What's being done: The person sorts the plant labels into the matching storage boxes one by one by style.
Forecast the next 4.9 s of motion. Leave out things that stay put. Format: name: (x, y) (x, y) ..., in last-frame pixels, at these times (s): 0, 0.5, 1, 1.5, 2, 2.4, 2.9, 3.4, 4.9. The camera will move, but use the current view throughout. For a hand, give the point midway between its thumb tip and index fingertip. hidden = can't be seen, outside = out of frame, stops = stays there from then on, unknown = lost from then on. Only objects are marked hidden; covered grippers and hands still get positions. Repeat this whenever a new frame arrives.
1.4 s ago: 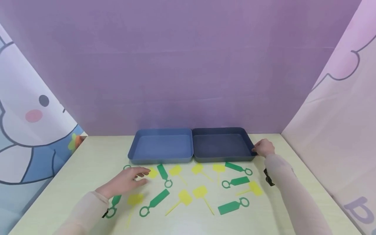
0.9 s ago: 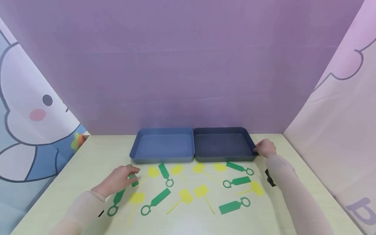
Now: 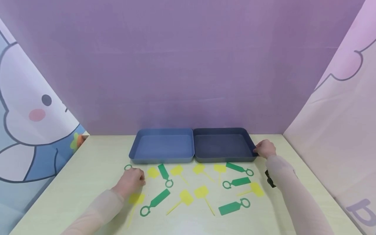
yellow T-shaped plant label: (153, 172) (154, 174) (154, 174) (155, 175) (157, 174) (165, 172) (179, 166) (193, 160) (214, 150)
left hand: (142, 183) (141, 181) (142, 180) (142, 182) (144, 179) (152, 177) (168, 170) (183, 164) (205, 152)

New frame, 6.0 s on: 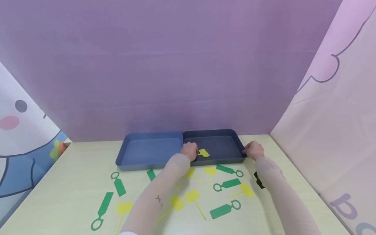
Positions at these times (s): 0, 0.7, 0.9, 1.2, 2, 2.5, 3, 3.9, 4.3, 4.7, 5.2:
left hand: (196, 154) (196, 155) (196, 155) (195, 154) (197, 152) (185, 162) (164, 180) (122, 228) (118, 227) (114, 224) (114, 223)

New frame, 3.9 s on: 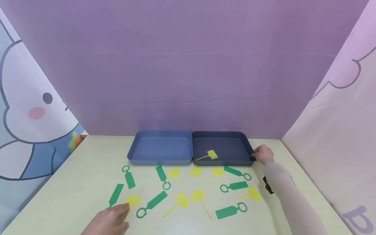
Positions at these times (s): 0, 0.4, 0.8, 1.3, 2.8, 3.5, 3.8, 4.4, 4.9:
yellow T-shaped plant label: (133, 200) (134, 200) (134, 200) (136, 202) (142, 197) (164, 177) (174, 172) (192, 163) (207, 155)
left hand: (130, 218) (126, 218) (123, 215) (123, 213) (129, 203) (151, 179) (164, 175) (182, 165) (198, 156)

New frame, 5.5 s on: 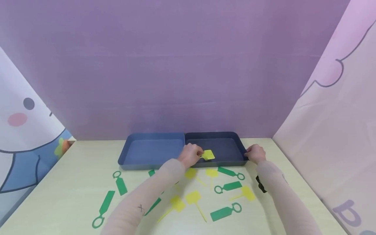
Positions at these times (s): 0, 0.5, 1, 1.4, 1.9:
left hand: (198, 157) (202, 153) (205, 156) (207, 158) (206, 159)

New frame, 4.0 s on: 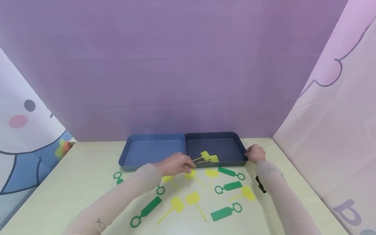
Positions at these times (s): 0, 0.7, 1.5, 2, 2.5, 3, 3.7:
left hand: (193, 171) (178, 188) (179, 191) (183, 190) (185, 186) (193, 181) (208, 168)

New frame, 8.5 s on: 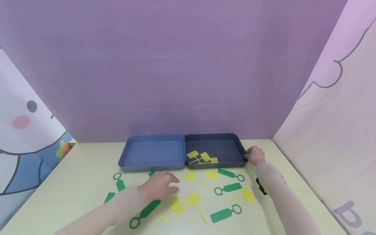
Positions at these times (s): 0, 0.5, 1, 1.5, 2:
left hand: (178, 185) (167, 207) (169, 216) (168, 213) (168, 212)

